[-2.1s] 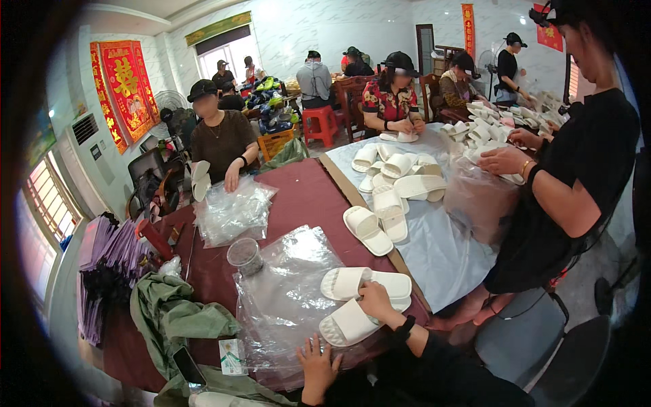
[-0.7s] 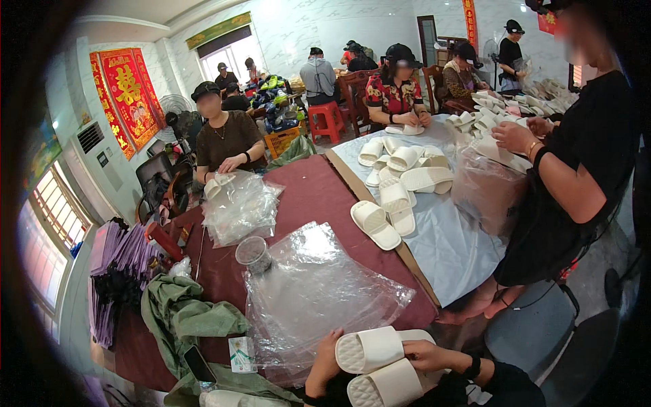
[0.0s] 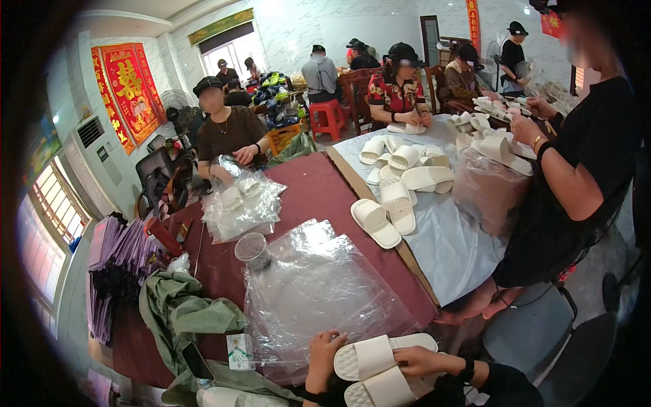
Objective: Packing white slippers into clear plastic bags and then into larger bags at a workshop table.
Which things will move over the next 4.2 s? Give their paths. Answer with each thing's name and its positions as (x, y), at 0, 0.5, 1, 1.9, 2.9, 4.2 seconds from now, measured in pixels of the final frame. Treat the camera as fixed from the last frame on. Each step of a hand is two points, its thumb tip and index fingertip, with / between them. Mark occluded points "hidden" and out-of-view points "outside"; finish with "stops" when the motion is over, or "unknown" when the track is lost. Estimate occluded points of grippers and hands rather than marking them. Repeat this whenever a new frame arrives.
pair of white slippers: (384, 372) (402, 355) (393, 337) (374, 323) (386, 312) (364, 304)
clear plastic bag: (320, 300) (318, 296) (331, 301) (361, 302) (370, 293) (359, 291)
left hand: (344, 345)/(346, 334) (339, 335)/(341, 330) (364, 341)/(367, 330) (343, 336)/(318, 326) (362, 349)/(360, 346) (336, 336)/(336, 329)
right hand: (396, 369)/(384, 364) (401, 358)/(401, 353) (390, 353)/(394, 348) (374, 332)/(382, 331) (391, 313)/(396, 310) (363, 354)/(354, 330)

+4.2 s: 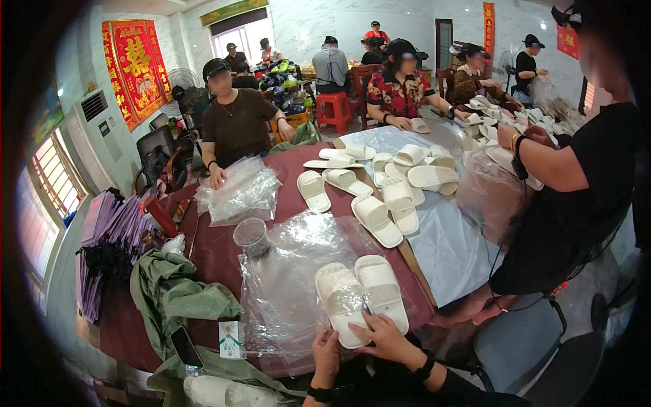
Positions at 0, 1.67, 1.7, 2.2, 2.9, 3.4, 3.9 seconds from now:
pair of white slippers: (361, 299) (358, 294) (359, 295) (336, 356) (282, 367) (265, 328) (221, 366)
clear plastic bag: (356, 285) (358, 293) (358, 293) (337, 371) (270, 373) (251, 330) (206, 370)
left hand: (330, 330)/(331, 322) (322, 332)/(323, 332) (320, 331)/(323, 331) (258, 382)/(258, 359) outside/(304, 401) outside/(279, 406) outside
right hand: (357, 349)/(350, 324) (388, 333)/(408, 299) (388, 331)/(403, 300) (398, 345)/(397, 343) (345, 365)/(323, 348) (347, 346)/(346, 331) (310, 357)/(306, 353)

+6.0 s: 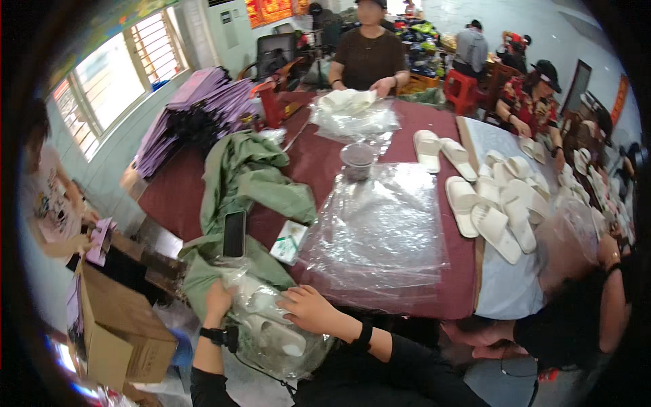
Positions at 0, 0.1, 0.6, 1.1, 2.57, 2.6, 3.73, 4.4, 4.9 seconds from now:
pair of white slippers: (508, 228) (508, 228) (508, 228) (508, 228) (485, 265) (485, 266) (436, 276) (434, 275) (443, 271)
left hand: (228, 289)/(215, 285) (225, 288)/(215, 285) (336, 286)/(338, 265) (385, 283)/(388, 266) (385, 283)/(386, 267) (386, 283)/(386, 267) (364, 318)/(366, 306) (279, 400)/outside outside
right hand: (282, 319)/(273, 304) (302, 303)/(297, 286) (375, 283)/(381, 261) (418, 259)/(424, 247) (473, 262)/(490, 253) (473, 263)/(487, 254) (434, 282)/(439, 283) (441, 276)/(446, 279) (449, 275)/(455, 277)

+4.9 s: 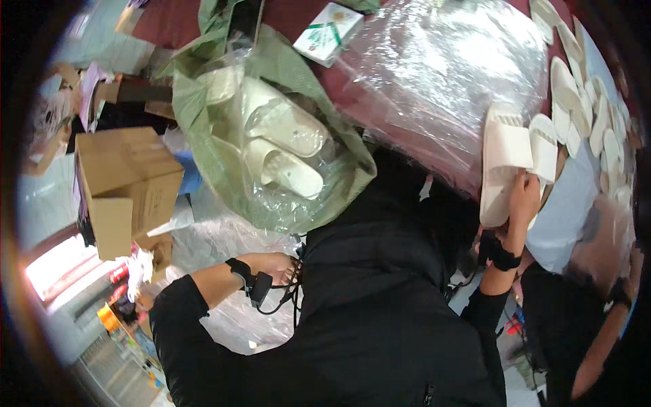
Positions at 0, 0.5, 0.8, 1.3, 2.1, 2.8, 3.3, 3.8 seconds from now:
pair of white slippers: (517, 161) (513, 156) (513, 157) (509, 159) (461, 208) (461, 196) (500, 187) (492, 150)
clear plastic bag: (442, 81) (442, 81) (442, 81) (442, 81) (469, 63) (490, 65) (499, 91) (493, 90)
left hand: (296, 272)/(300, 272) (293, 271)/(299, 262) (296, 272)/(301, 258) (283, 261)/(287, 261) (428, 100)/(446, 84) (456, 92)/(470, 86) (466, 144)/(496, 127) (472, 153)/(501, 138)
right hand: (520, 170)/(521, 174) (521, 165)/(523, 167) (519, 165)/(521, 168) (511, 164)/(512, 167) (461, 212)/(459, 197) (461, 207)/(458, 196) (474, 192)/(481, 193) (476, 152)/(482, 153)

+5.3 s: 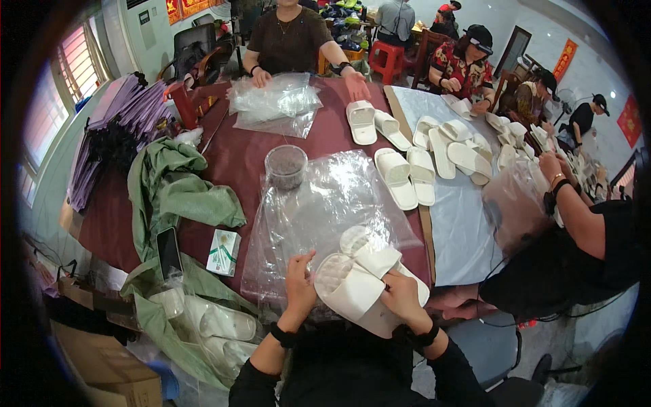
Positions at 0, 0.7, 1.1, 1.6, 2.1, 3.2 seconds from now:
pair of white slippers: (368, 280) (351, 233) (348, 235) (354, 256) (355, 242) (352, 245)
clear plastic bag: (341, 229) (347, 222) (349, 221) (354, 235) (350, 213) (352, 228)
left hand: (315, 274)/(314, 251) (329, 277)/(335, 257) (332, 283)/(333, 262) (345, 303)/(325, 265) (337, 293)/(315, 256) (314, 270)/(318, 263)
right hand: (377, 287)/(379, 282) (354, 243)/(354, 244) (354, 273)/(357, 239) (385, 217)/(366, 219) (379, 225)/(365, 218) (360, 294)/(371, 268)

